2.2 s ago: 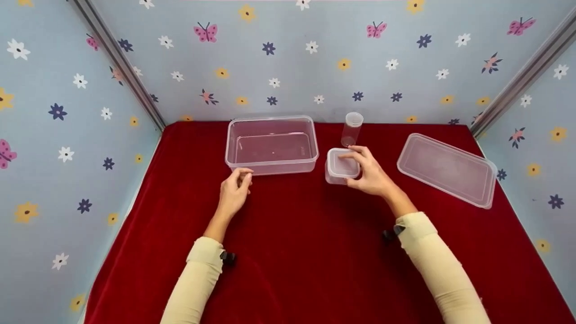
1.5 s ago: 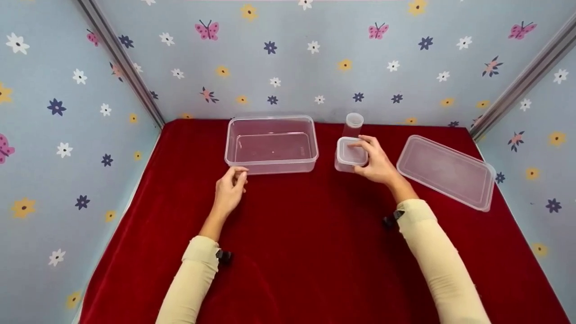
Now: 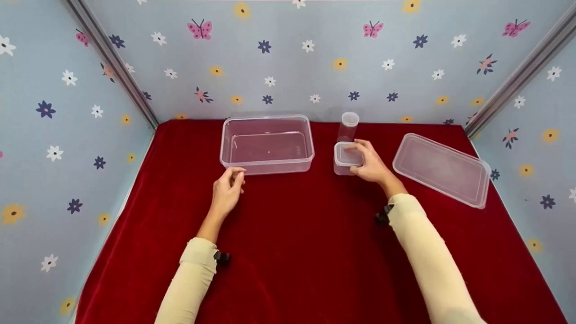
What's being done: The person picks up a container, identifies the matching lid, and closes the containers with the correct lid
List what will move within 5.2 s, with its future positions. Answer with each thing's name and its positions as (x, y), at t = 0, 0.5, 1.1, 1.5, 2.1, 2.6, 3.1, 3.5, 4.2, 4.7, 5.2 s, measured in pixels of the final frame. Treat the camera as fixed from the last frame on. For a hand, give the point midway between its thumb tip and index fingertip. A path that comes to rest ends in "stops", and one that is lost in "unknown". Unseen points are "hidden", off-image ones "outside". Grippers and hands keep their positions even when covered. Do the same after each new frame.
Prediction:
left hand: (239, 169) (240, 171) (236, 164) (226, 158) (221, 150) (223, 146) (219, 143) (220, 146) (225, 148) stops
right hand: (343, 156) (343, 156) (342, 151) (336, 150) (330, 147) (318, 142) (313, 131) (308, 137) (303, 147) stops

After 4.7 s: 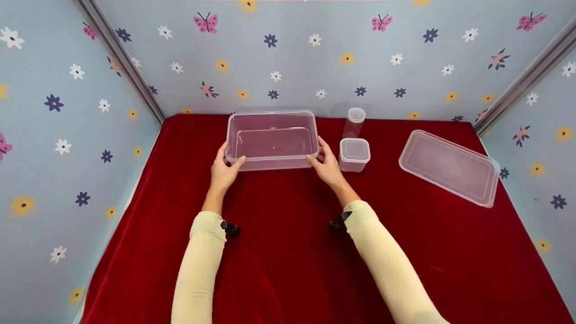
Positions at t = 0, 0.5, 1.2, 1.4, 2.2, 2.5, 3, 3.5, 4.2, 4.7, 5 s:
large clear rectangular plastic container: (272, 140) (272, 140) (272, 140) (272, 140) (277, 147) (279, 153) (283, 161) (287, 171) (289, 179) stops
left hand: (231, 145) (229, 145) (230, 146) (229, 146) (233, 153) (235, 160) (238, 170) (241, 181) stops
right hand: (306, 144) (305, 143) (305, 143) (305, 143) (311, 149) (314, 156) (319, 166) (324, 179) (326, 188) stops

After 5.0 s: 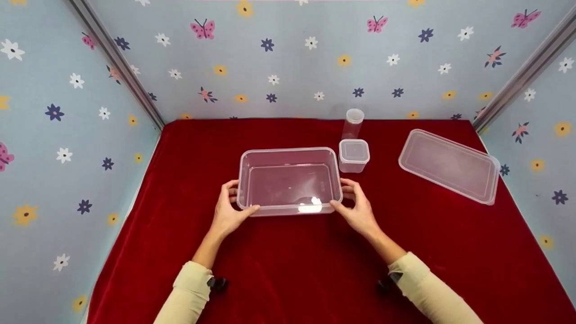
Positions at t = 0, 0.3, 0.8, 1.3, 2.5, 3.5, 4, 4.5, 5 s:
right hand: (329, 187) (338, 181) (349, 175) (361, 172) (406, 158) (443, 161) (459, 167) (467, 173) (471, 176)

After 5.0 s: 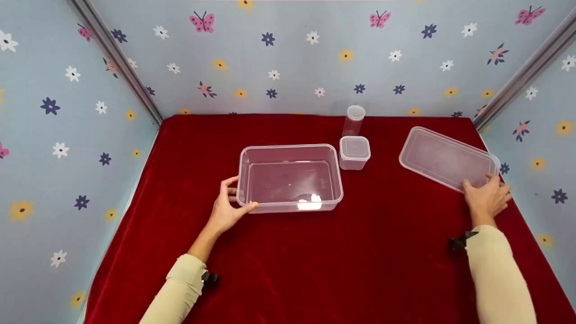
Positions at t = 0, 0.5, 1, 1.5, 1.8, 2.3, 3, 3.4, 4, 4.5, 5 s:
large clear rectangular plastic lid: (449, 164) (449, 164) (450, 164) (451, 164) (452, 164) (451, 165) (453, 164) (456, 161) (459, 146) (459, 136) (449, 132)
right hand: (471, 174) (472, 173) (473, 174) (477, 173) (478, 172) (475, 171) (475, 169) (478, 166) (482, 151) (483, 142) (472, 138)

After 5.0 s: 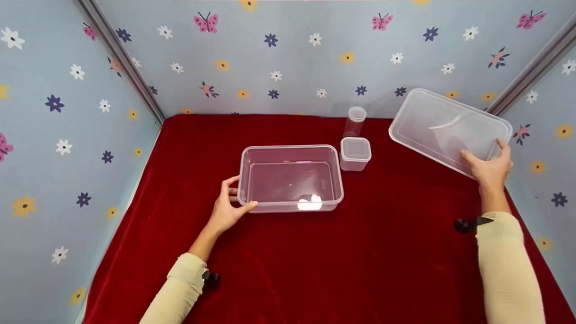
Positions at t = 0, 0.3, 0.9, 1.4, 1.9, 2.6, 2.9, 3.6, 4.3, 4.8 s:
large clear rectangular plastic lid: (450, 134) (443, 128) (423, 122) (409, 122) (394, 124) (370, 130) (360, 134) (351, 136) (344, 137) (336, 139)
left hand: (242, 186) (242, 186) (242, 186) (242, 186) (242, 186) (242, 186) (242, 186) (242, 184) (246, 161) (262, 151)
right hand: (473, 140) (465, 135) (448, 126) (435, 124) (421, 126) (397, 130) (388, 132) (381, 133) (374, 133) (367, 135)

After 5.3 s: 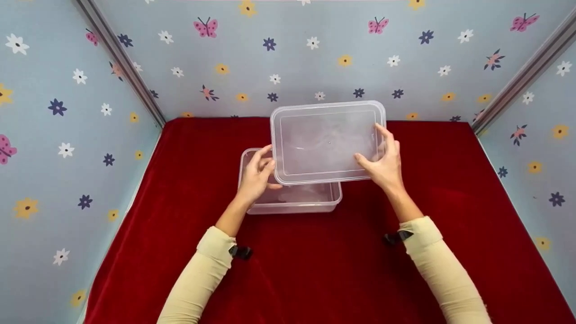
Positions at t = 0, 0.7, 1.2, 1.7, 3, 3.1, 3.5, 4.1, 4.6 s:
left hand: (267, 149) (271, 153) (270, 153) (267, 154) (265, 157) stops

